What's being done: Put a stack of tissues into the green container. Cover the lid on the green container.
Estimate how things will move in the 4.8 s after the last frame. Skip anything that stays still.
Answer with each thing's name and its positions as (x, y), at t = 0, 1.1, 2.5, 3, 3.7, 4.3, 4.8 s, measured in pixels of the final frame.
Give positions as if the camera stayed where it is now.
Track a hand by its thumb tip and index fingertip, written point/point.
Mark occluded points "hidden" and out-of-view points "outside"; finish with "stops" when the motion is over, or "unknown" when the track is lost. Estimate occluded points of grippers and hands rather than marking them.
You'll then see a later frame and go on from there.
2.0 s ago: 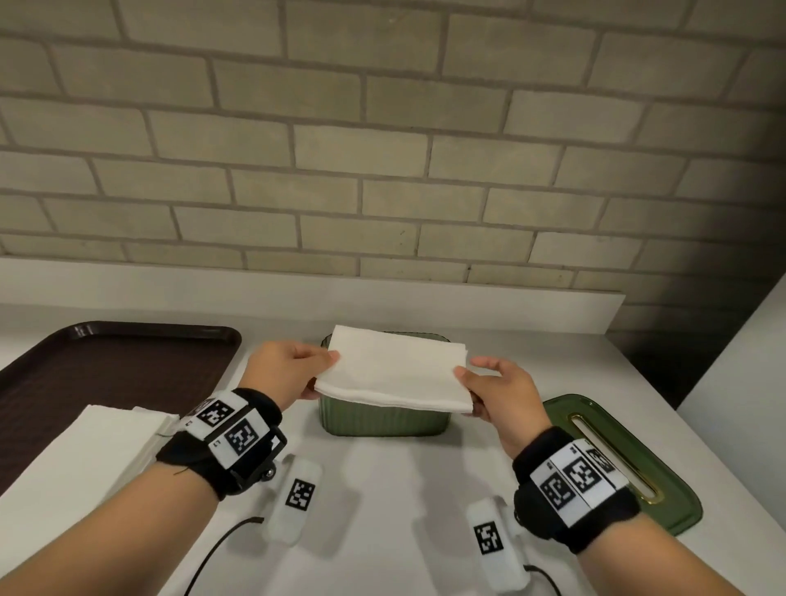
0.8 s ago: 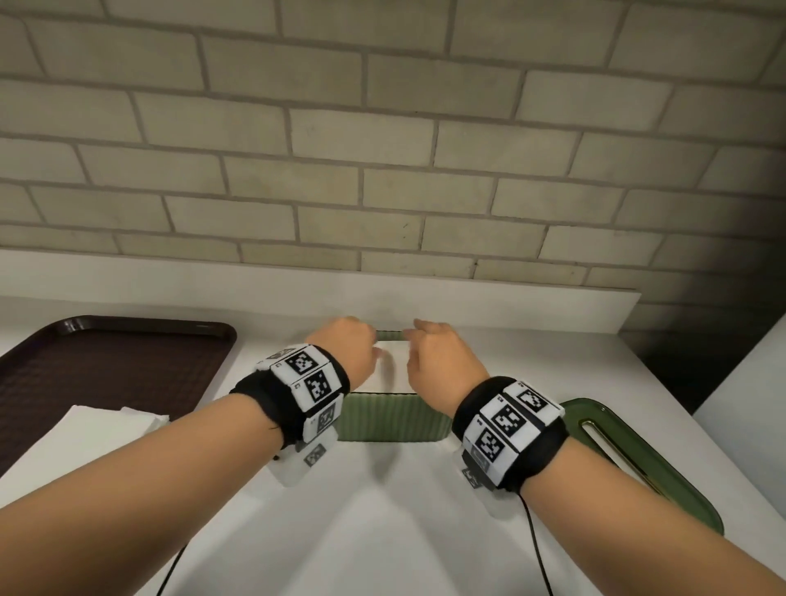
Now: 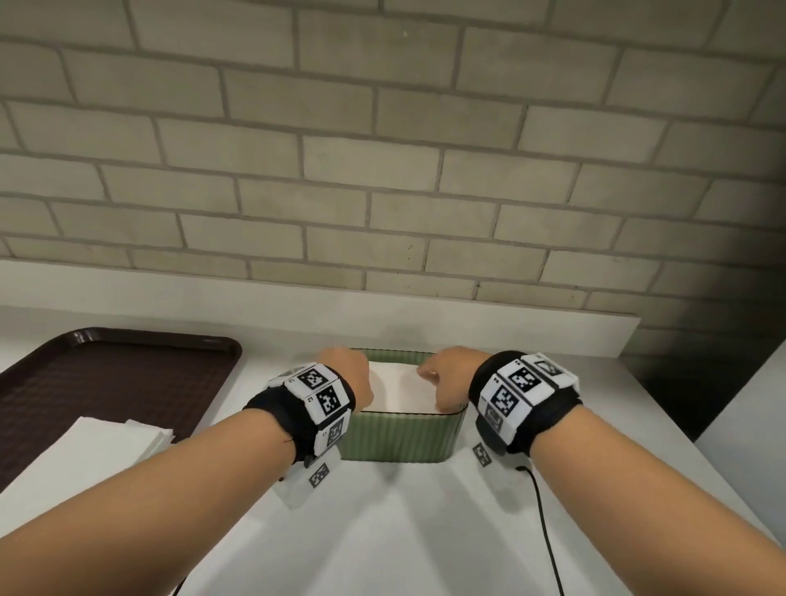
stack of white tissues: (398, 387) (382, 386) (397, 530) stops
green ribbed container: (398, 425) (381, 422) (399, 569) (428, 595) outside outside outside
green lid with gold slot: (636, 493) (636, 493) (636, 493) (615, 485) (465, 498) (398, 540) (406, 541)
left hand: (359, 386)/(352, 389) (319, 381)/(335, 342) (325, 523)/(336, 457) (330, 533)/(332, 467) (313, 554)/(315, 485) outside/(327, 437) outside/(367, 435)
right hand: (439, 400)/(439, 391) (438, 404)/(434, 372) (561, 518)/(594, 501) (602, 534)/(622, 524) outside/(454, 500) outside/(399, 529) outside/(455, 464)

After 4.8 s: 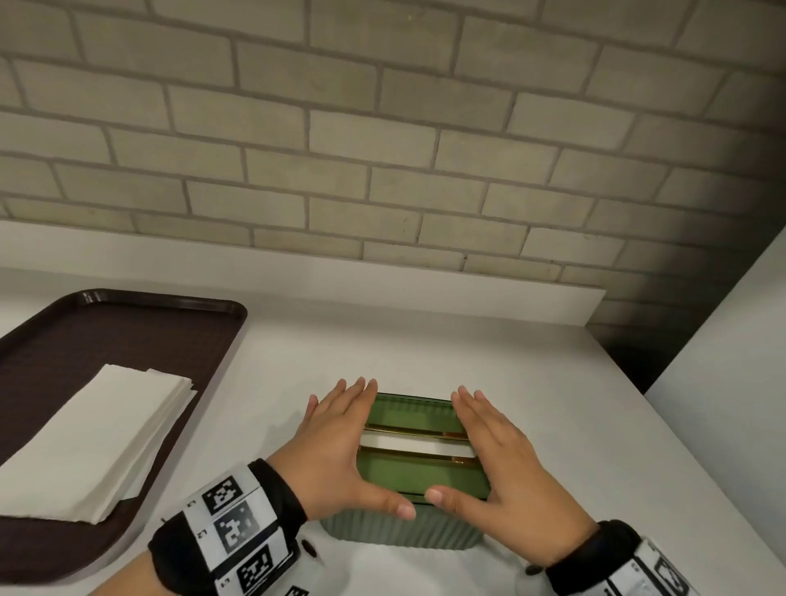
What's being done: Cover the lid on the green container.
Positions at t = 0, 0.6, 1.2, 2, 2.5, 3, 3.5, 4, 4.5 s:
stack of white tissues: (415, 445) (415, 445) (415, 445) (415, 445) (415, 445) (415, 445) (415, 445) (399, 447) (417, 445)
left hand: (417, 518)/(376, 373) (440, 485)/(381, 373) (433, 489)/(374, 372) (393, 441)/(371, 371) (373, 415)/(377, 372) (389, 435)/(394, 430) (378, 431)/(380, 430) (398, 428)/(394, 422) (411, 426)/(407, 421)
right hand: (435, 504)/(451, 389) (433, 465)/(449, 387) (433, 456)/(403, 445) (422, 467)/(416, 465) (416, 448)/(415, 455) (422, 454)/(405, 454) (414, 455)/(406, 467) (415, 448)/(417, 452) (422, 433)/(425, 432)

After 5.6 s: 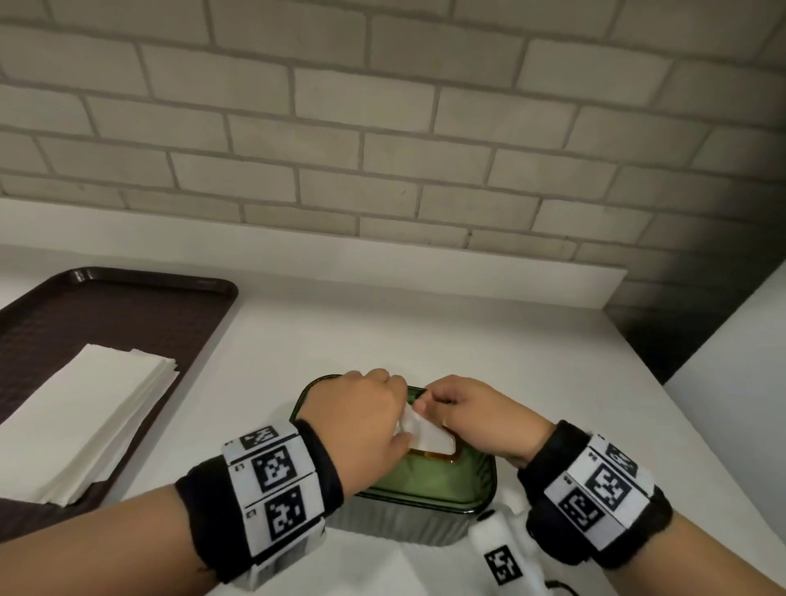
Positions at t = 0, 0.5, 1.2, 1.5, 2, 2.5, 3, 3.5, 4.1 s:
stack of white tissues: (421, 431) (419, 434) (403, 417) (402, 414) (393, 416) (390, 420) (397, 422) (392, 419) (394, 415)
left hand: (423, 415)/(409, 386) (416, 400)/(410, 391) (396, 401)/(388, 411) (400, 404)/(406, 387) (345, 392)/(369, 393) (334, 389)/(357, 390) (399, 410)/(419, 398) (347, 394)/(357, 393) (304, 352)/(313, 356)
right hand: (411, 404)/(423, 430) (420, 407)/(415, 403) (395, 417)/(403, 402) (408, 434)/(411, 436) (435, 424)/(440, 408) (458, 420)/(439, 411) (404, 417)/(391, 405) (458, 416)/(450, 412) (495, 404)/(497, 382)

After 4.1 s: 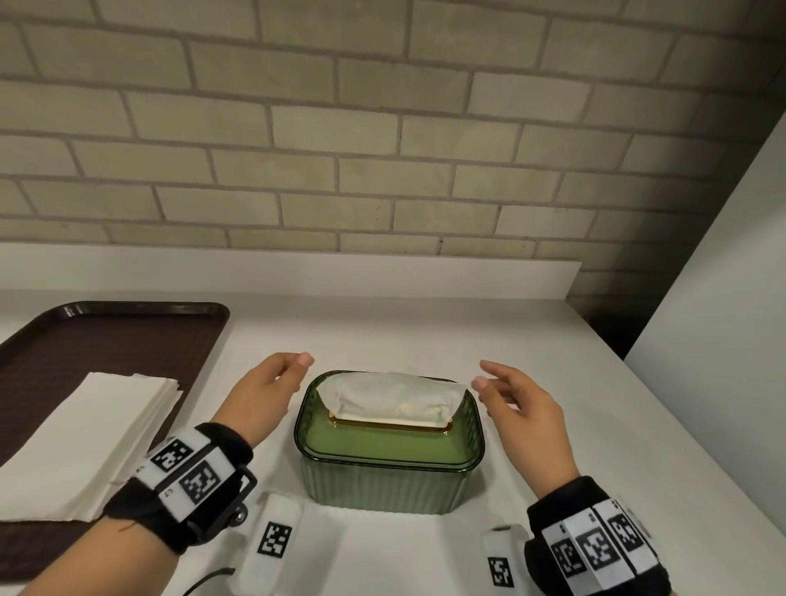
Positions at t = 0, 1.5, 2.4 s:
stack of white tissues: (392, 401) (381, 309) (380, 297)
green ribbed container: (388, 471) (382, 356) (379, 344)
green lid with gold slot: (389, 423) (381, 322) (379, 313)
left hand: (307, 353)/(313, 358) (325, 310)/(333, 319) (341, 303)/(328, 318)
right hand: (478, 380)/(477, 362) (433, 313)/(421, 315) (430, 306)/(445, 305)

